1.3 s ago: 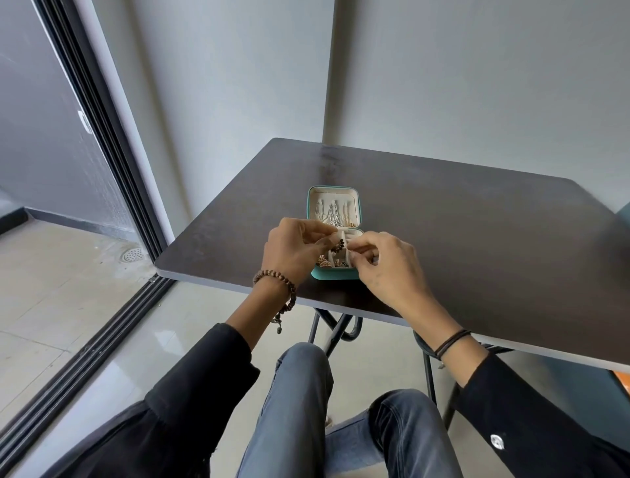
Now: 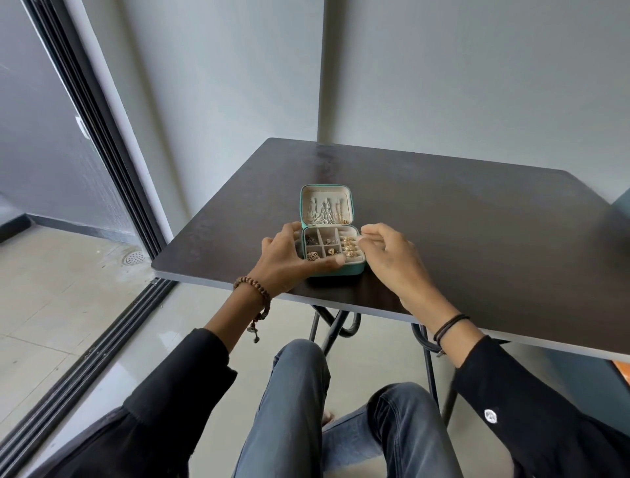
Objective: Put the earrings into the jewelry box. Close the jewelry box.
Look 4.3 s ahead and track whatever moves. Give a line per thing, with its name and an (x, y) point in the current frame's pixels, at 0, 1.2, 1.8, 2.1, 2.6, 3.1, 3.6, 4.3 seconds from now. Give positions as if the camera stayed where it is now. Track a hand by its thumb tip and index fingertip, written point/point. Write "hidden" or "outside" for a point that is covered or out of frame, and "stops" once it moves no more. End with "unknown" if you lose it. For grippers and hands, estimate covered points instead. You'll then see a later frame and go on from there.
teal jewelry box: (332, 241) (437, 246) (435, 239) (440, 239) (441, 246) (437, 253) (438, 248) (443, 239)
left hand: (345, 263)/(308, 228) (444, 281)/(419, 219) (431, 275)/(396, 212) (435, 277)/(397, 214) (434, 276)/(395, 216) (426, 275)/(390, 212) (426, 271)/(370, 204) (414, 267)/(413, 221)
right hand: (362, 238)/(360, 227) (465, 237)/(460, 234) (475, 205)/(458, 213) (493, 198)/(472, 208) (441, 230)/(446, 217) (399, 221)/(417, 225) (395, 220)/(407, 228) (420, 260)/(403, 243)

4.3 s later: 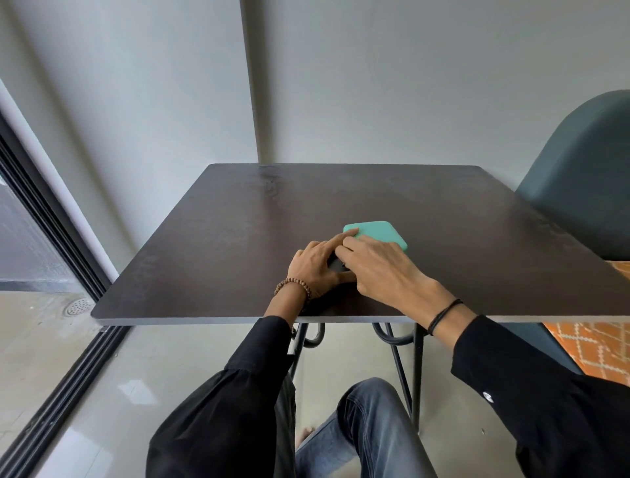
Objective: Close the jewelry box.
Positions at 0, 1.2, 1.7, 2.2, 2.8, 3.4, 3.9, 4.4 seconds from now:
teal jewelry box: (375, 242) (377, 247) (375, 245) (372, 246) (369, 248) (352, 246) (289, 206) (257, 173)
left hand: (356, 271)/(350, 229) (370, 269)/(355, 230) (371, 265)/(355, 230) (368, 265)/(353, 229) (369, 266)/(337, 226) (348, 266)/(329, 238) (284, 223)/(276, 207) (250, 185)/(242, 174)
right hand: (358, 265)/(342, 252) (407, 267)/(407, 263) (412, 248)/(414, 245) (389, 229)/(390, 223) (390, 233)/(392, 234) (384, 244)/(376, 249) (309, 201)/(305, 208) (273, 177)/(269, 172)

